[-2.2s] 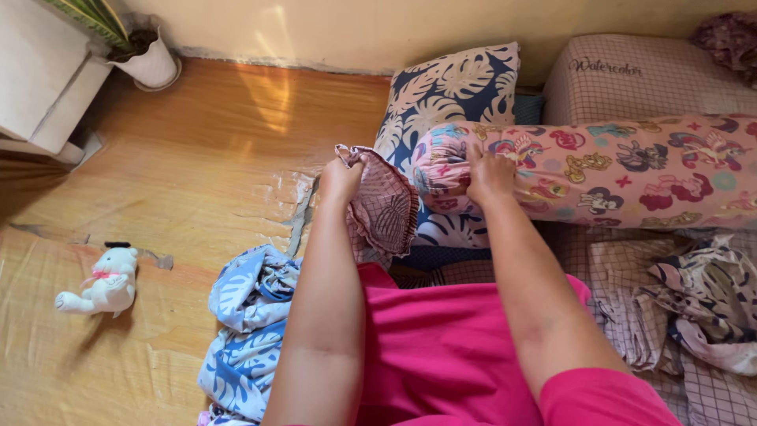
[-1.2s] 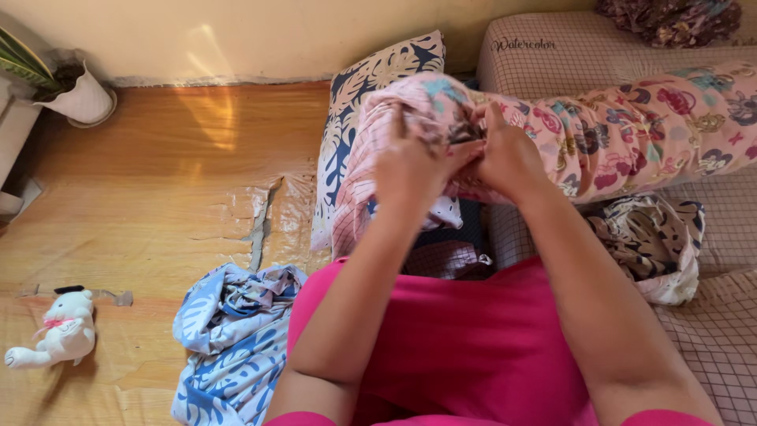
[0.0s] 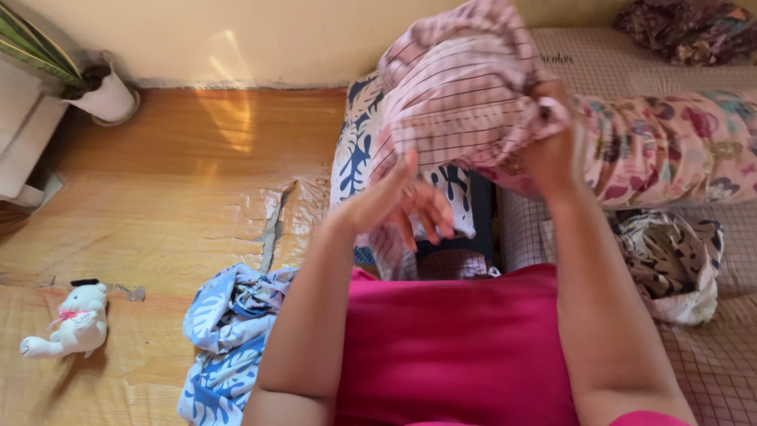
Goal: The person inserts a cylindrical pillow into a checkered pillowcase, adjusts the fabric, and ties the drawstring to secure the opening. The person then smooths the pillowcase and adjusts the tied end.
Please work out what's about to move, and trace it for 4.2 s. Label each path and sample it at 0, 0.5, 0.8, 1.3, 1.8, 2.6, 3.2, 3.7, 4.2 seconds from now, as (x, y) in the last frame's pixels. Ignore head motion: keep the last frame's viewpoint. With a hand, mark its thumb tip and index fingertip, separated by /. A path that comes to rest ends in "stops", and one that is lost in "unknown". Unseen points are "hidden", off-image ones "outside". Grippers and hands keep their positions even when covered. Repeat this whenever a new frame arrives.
pink cartoon-print bolster pillow: (603, 151) (628, 143) (621, 148) (617, 144) (603, 153) (615, 185) (601, 190) (585, 174) (599, 169)
pink checkered pillowcase: (455, 101) (385, 94) (421, 103) (433, 104) (424, 132) (440, 130) (440, 133) (416, 188) (425, 189)
left hand: (411, 162)/(442, 208) (241, 106)/(241, 91) (325, 125)/(312, 112) (404, 146)/(412, 133) (417, 113)/(423, 99) (466, 201)/(432, 201) (479, 183)/(458, 195) (381, 139)/(394, 133) (394, 124)/(398, 119)
right hand: (521, 107)/(528, 97) (532, 135)/(563, 114) (515, 138)/(543, 121) (515, 128)/(542, 113) (493, 170)/(533, 156) (539, 123)/(556, 122) (523, 110)/(542, 124) (472, 163)/(494, 155) (510, 196)/(522, 155)

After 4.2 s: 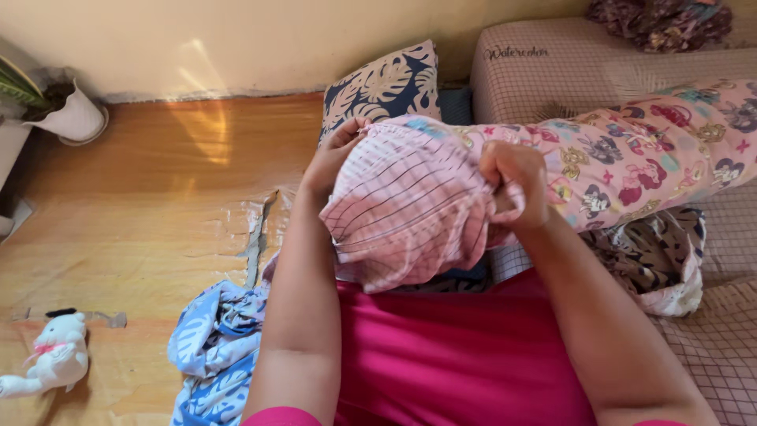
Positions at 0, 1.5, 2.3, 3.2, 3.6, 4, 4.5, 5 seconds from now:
pink cartoon-print bolster pillow: (574, 172) (624, 163) (633, 168) (591, 174) (604, 164) (622, 161) (590, 162) (614, 163)
pink checkered pillowcase: (405, 201) (457, 161) (486, 132) (444, 151) (438, 122) (477, 104) (422, 109) (443, 102)
left hand: (370, 135)/(373, 130) (403, 161)/(419, 165) (389, 119)/(408, 176) (397, 173)/(406, 183) (415, 165)/(440, 160) (420, 151)/(440, 141) (423, 156)/(425, 146) (422, 150)/(439, 139)
right hand: (486, 208)/(497, 164) (556, 105)/(553, 117) (619, 109)/(588, 104) (560, 97)/(550, 116) (542, 88)/(553, 95) (582, 98)/(590, 92) (499, 126)/(509, 132) (536, 115)/(551, 126)

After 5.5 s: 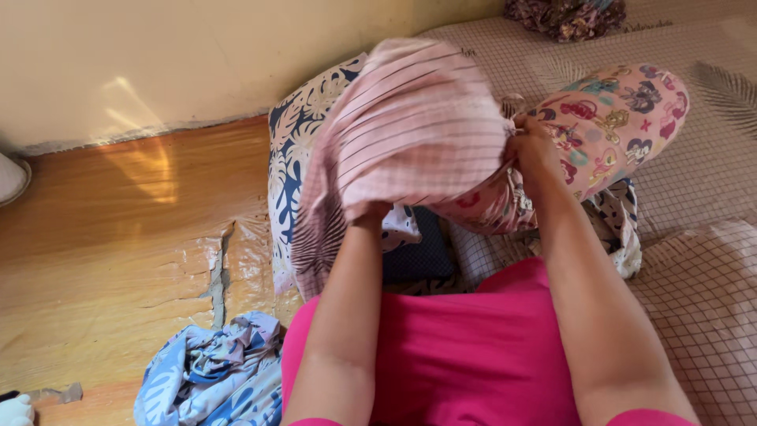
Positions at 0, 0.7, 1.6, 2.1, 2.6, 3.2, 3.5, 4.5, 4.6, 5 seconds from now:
pink cartoon-print bolster pillow: (568, 148) (566, 151) (589, 154) (436, 179) (484, 187) (513, 200) (519, 198) (534, 221) (535, 222) (534, 214)
pink checkered pillowcase: (408, 130) (421, 164) (403, 177) (259, 145) (287, 138) (305, 197) (340, 171) (322, 204) (328, 200) (321, 194)
left hand: (364, 157)/(380, 145) (366, 155)/(382, 142) (356, 171)/(370, 157) (283, 162)/(293, 151) (334, 177)/(345, 174) (376, 207)/(376, 220) (360, 233)/(367, 252) (240, 197)/(232, 203) (266, 200)/(251, 200) (394, 222)/(390, 226)
right hand: (508, 142)/(505, 125) (501, 127)/(505, 137) (523, 117)/(527, 89) (415, 201)/(430, 145) (474, 177)/(513, 135) (400, 195)/(406, 149) (412, 163)/(420, 143) (421, 180)/(411, 156) (420, 173)/(419, 152) (435, 150)/(437, 143)

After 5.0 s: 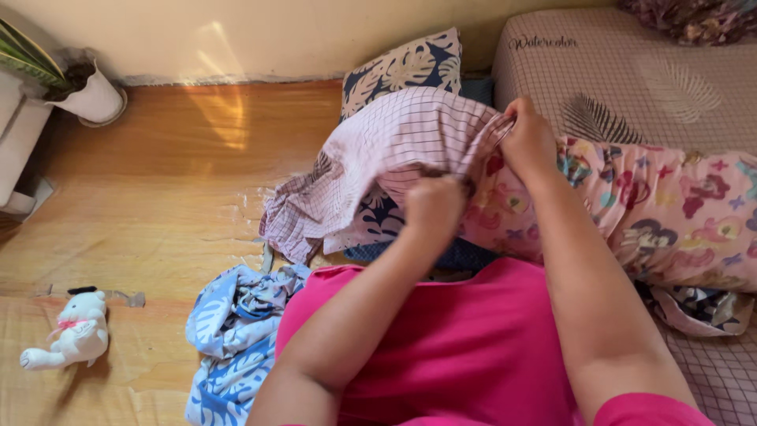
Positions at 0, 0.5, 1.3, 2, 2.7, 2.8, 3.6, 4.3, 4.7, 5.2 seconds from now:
pink cartoon-print bolster pillow: (603, 201) (609, 198) (599, 192) (610, 192) (594, 199) (592, 198) (632, 208) (578, 116) (521, 94) (521, 94)
pink checkered pillowcase: (384, 148) (427, 118) (383, 152) (384, 118) (355, 177) (353, 177) (400, 137) (355, 151) (323, 111) (339, 116)
left hand: (451, 187)/(447, 191) (442, 188)/(424, 182) (473, 160)/(462, 168) (480, 140)/(471, 126) (434, 149)/(429, 148) (438, 153)/(432, 150) (538, 173)/(538, 163) (482, 160)/(480, 148) (343, 155)/(327, 142) (299, 186)/(262, 174)
right hand: (508, 122)/(511, 115) (558, 108)/(562, 105) (483, 179)/(494, 145) (477, 139)/(500, 128) (468, 174)/(485, 131) (473, 178)/(496, 133) (558, 112)/(564, 120) (499, 83)/(524, 84) (530, 184)/(545, 179) (412, 167)/(413, 161)

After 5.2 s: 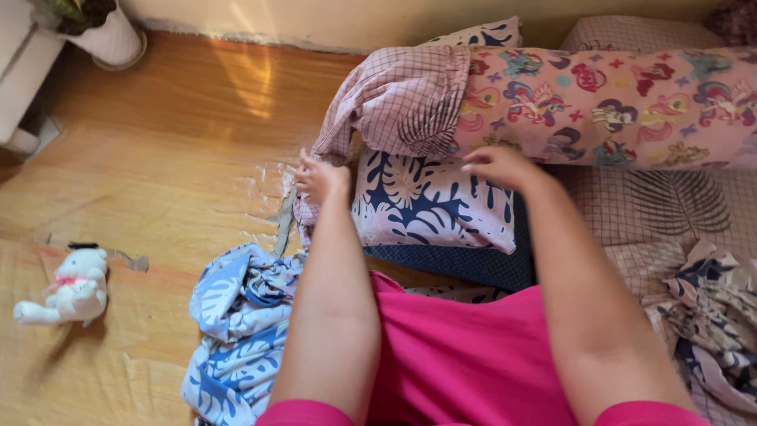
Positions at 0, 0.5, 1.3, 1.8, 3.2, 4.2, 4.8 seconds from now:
pink checkered pillowcase: (396, 104) (406, 104) (408, 147) (409, 127) (440, 166) (415, 164) (398, 129)
left hand: (342, 173)/(305, 155) (340, 195)/(329, 194) (397, 111)/(373, 93) (435, 176)/(427, 136) (403, 160)/(409, 145) (381, 174)/(378, 156) (351, 165)/(347, 154)
right hand: (467, 171)/(467, 163) (432, 171)/(432, 153) (427, 112)/(419, 117) (478, 123)/(459, 104) (508, 146)/(494, 143) (447, 168)/(440, 169) (451, 132)/(463, 135)

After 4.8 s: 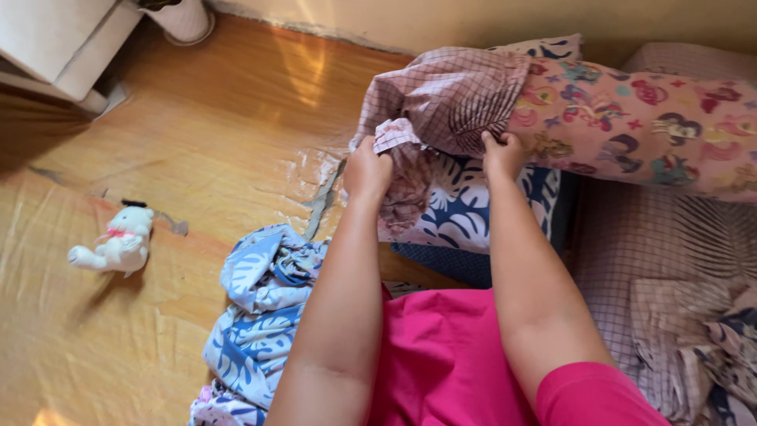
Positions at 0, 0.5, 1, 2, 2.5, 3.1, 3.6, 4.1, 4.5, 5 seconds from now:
pink cartoon-print bolster pillow: (621, 124) (633, 137) (688, 162) (676, 171) stops
pink checkered pillowcase: (432, 124) (466, 155) (498, 209) (473, 228) (472, 226) (479, 225) (470, 229) (496, 209) (515, 201) (511, 200)
left hand: (381, 155)/(378, 143) (420, 158)/(421, 143) (475, 164)/(469, 154) (416, 197)/(427, 169) (431, 191)/(441, 164) (455, 190)/(462, 181) (453, 194)/(445, 188) (452, 219)/(447, 196) (436, 193)/(435, 187) (420, 224)/(431, 197)
right hand: (485, 134)/(496, 138) (607, 139)/(620, 128) (589, 163)/(590, 162) (485, 228)/(487, 194) (490, 226)/(497, 186) (472, 224)/(496, 180) (486, 249)/(488, 227) (486, 227)/(483, 215) (458, 210)/(458, 201) (462, 210)/(462, 209)

